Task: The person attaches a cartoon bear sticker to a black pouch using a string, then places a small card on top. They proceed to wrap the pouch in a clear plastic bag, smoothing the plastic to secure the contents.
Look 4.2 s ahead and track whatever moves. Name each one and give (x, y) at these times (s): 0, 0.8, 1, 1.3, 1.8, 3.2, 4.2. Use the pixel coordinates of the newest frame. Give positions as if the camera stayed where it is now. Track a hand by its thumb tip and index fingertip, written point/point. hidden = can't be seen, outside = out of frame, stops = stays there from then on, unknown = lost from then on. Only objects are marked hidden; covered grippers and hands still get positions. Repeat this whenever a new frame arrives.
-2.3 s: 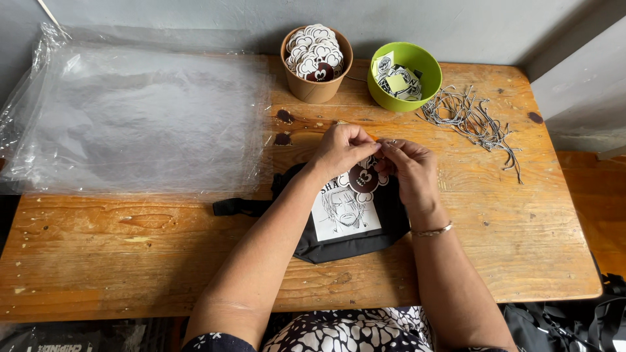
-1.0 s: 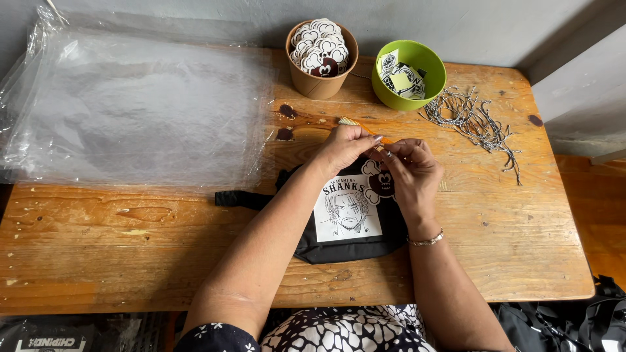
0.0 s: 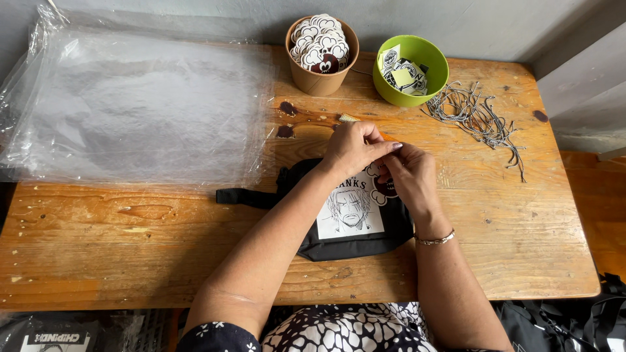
brown skull-and-crossbones tag with string: (387, 183) (395, 182) (395, 185) (395, 182) (390, 184) (400, 179) (392, 203)
left hand: (394, 145)/(383, 148) (387, 148)/(383, 152) (387, 164)/(392, 148) (389, 158)/(389, 153) (391, 144)/(388, 149) (382, 175)/(386, 150) (368, 169)/(370, 151)
right hand: (383, 151)/(380, 160) (395, 149)/(394, 151) (390, 156)/(392, 152) (393, 149)/(394, 144) (389, 147)/(386, 145) (394, 197)/(410, 170) (405, 216)/(413, 201)

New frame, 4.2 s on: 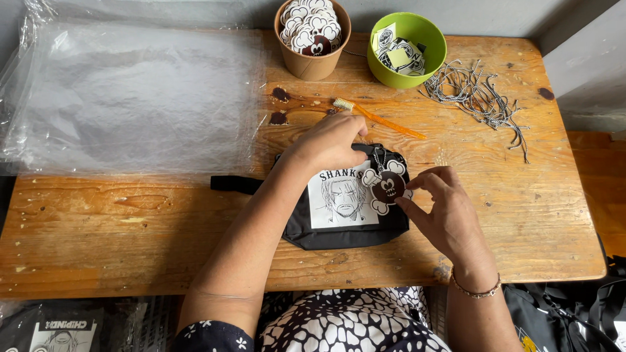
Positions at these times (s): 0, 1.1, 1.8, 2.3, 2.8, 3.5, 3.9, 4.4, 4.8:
small square sticker with round logo: hidden hidden hidden hidden hidden hidden hidden (405, 63) (364, 148)
left hand: (362, 154)/(365, 135) (372, 127)/(369, 109) (387, 68)/(390, 72) (402, 50)/(404, 50) (403, 45)/(396, 59) (418, 24)/(412, 51) (418, 28)/(412, 49) (397, 56)/(396, 63) (352, 142)/(355, 145)
right hand: (401, 201)/(409, 186) (430, 121)/(428, 117) (395, 66)/(390, 61) (401, 58)/(394, 53) (406, 53)/(411, 49) (425, 31)/(419, 18) (423, 30)/(425, 37) (406, 84)/(393, 38) (388, 158)/(380, 145)

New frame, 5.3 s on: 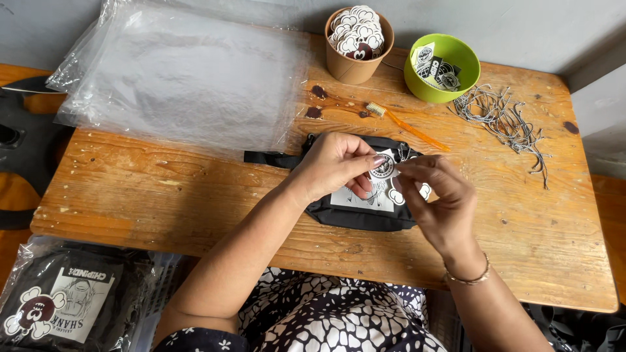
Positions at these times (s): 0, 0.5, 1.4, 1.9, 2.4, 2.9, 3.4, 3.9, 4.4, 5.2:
black pouch with white Shanks print: (362, 184) (362, 184) (365, 180) (369, 179) (368, 179) (366, 179) (364, 182) (379, 207) (381, 209) (363, 205)
brown skull-and-crossbones tag with string: (407, 186) (407, 186) (407, 186) (407, 186) (407, 186) (407, 186) (407, 186) (415, 229) (423, 233) (390, 247)
small square sticker with round logo: (383, 165) (378, 188) (349, 196) (340, 205) (348, 193) (341, 204) (342, 208) (342, 217) (350, 220) (325, 199)
left hand: (380, 163)/(379, 165) (372, 173)/(374, 175) (341, 221)/(337, 191) (334, 210)/(335, 191) (338, 212)/(336, 180) (340, 214)/(338, 188) (338, 198)/(325, 176) (346, 177)/(333, 177) (346, 175)/(326, 155) (351, 156)/(350, 145)
right hand: (396, 176)/(396, 169) (394, 184)/(390, 180) (355, 189)/(350, 183) (346, 200)/(341, 195) (354, 184)/(351, 180) (348, 200)/(345, 194) (381, 167)/(375, 150) (404, 185)/(410, 184) (382, 161)/(381, 149) (378, 98)/(349, 133)

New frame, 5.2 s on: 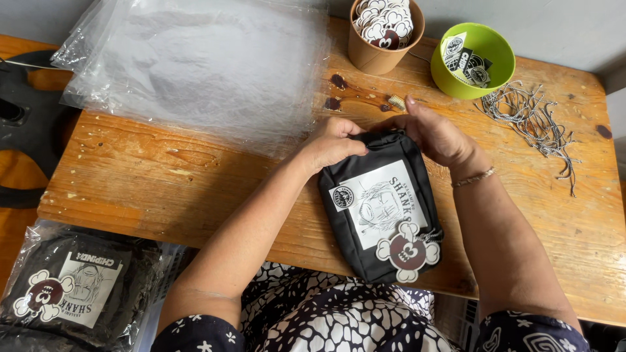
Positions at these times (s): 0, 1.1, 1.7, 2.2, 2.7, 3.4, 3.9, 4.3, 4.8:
black pouch with white Shanks print: (379, 205) (388, 201) (399, 204) stops
small square sticker with round logo: (341, 198) (354, 176) (369, 176) stops
clear plastic bag: (203, 73) (203, 73) (205, 66) (200, 66) (204, 67) (198, 53) (202, 54) (217, 50) (207, 45)
left hand: (369, 153)/(368, 141) (400, 141)/(392, 138) (295, 97)/(286, 95) (302, 86)/(280, 87) (275, 76)/(276, 82) (274, 59)/(281, 72) (244, 43)/(255, 53) (183, 12)/(196, 26) (256, 31)/(267, 40)
right hand: (405, 94)/(368, 128) (412, 170)/(417, 176) (436, 167)/(462, 160) (420, 162)/(439, 145) (406, 164)/(421, 141) (298, 91)/(296, 68) (308, 98)/(310, 92) (355, 95)/(344, 98) (310, 69)/(306, 95)

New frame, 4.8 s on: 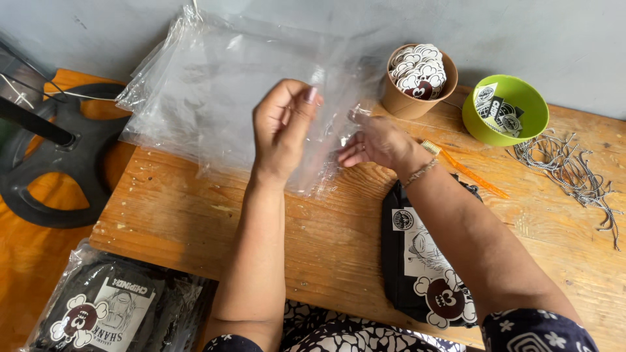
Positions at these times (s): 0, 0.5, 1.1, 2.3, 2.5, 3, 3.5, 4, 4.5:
black pouch with white Shanks print: (430, 248) (430, 248) (430, 248) (437, 246) (461, 247) (485, 263) (446, 232) (423, 223) (394, 219)
brown skull-and-crossbones tag with string: (445, 298) (445, 298) (445, 298) (447, 300) (468, 297) (524, 325) (461, 282) (426, 270) (400, 279)
small square sticker with round logo: (402, 219) (402, 219) (402, 219) (396, 211) (420, 209) (437, 222) (405, 198) (388, 185) (364, 176)
clear plastic bag: (284, 112) (306, 144) (326, 167) (308, 174) (307, 177) (327, 192) (322, 191) (324, 197) (320, 200)
left hand: (314, 90)/(321, 96) (371, 141)/(367, 143) (432, 180)/(405, 171) (368, 196)/(377, 185) (377, 200)/(379, 209) (393, 216)/(406, 207) (400, 228)/(405, 214) (414, 238)/(412, 225) (415, 236)/(416, 230)
right hand: (348, 113)/(341, 135) (430, 103)/(399, 127) (417, 176)/(410, 180) (470, 230)/(475, 231) (496, 230)/(498, 220) (518, 239)/(516, 221) (476, 216)/(480, 201) (465, 227)/(470, 202) (431, 229)/(444, 201)

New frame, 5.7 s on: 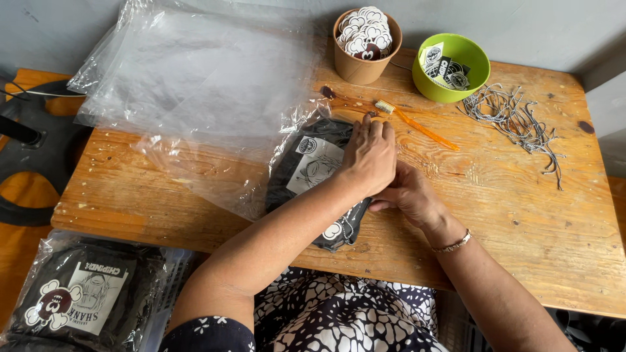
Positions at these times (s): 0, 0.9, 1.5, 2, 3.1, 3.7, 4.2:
black pouch with white Shanks print: (321, 181) (321, 190) (311, 187) (323, 180) (323, 171) (324, 164) (337, 164)
brown skull-and-crossbones tag with string: (328, 224) (321, 230) (296, 205) (304, 211) (292, 194) (300, 188) (308, 182)
small square sticker with round logo: (307, 146) (301, 156) (303, 148) (308, 146) (319, 133) (322, 128) (337, 126)
clear plastic bag: (262, 161) (259, 166) (268, 159) (269, 149) (287, 129) (291, 124) (308, 124)
left hand: (396, 149)/(387, 126) (381, 131)/(383, 136) (394, 155)/(388, 160) (377, 200)/(351, 153) (364, 218)/(351, 180) (320, 221)/(289, 192) (312, 216)/(296, 197)
right hand: (365, 194)/(369, 171) (367, 199)/(370, 181) (367, 198)/(364, 195) (380, 171)/(378, 128) (395, 180)/(407, 156) (380, 179)/(381, 161) (402, 187)/(401, 151)

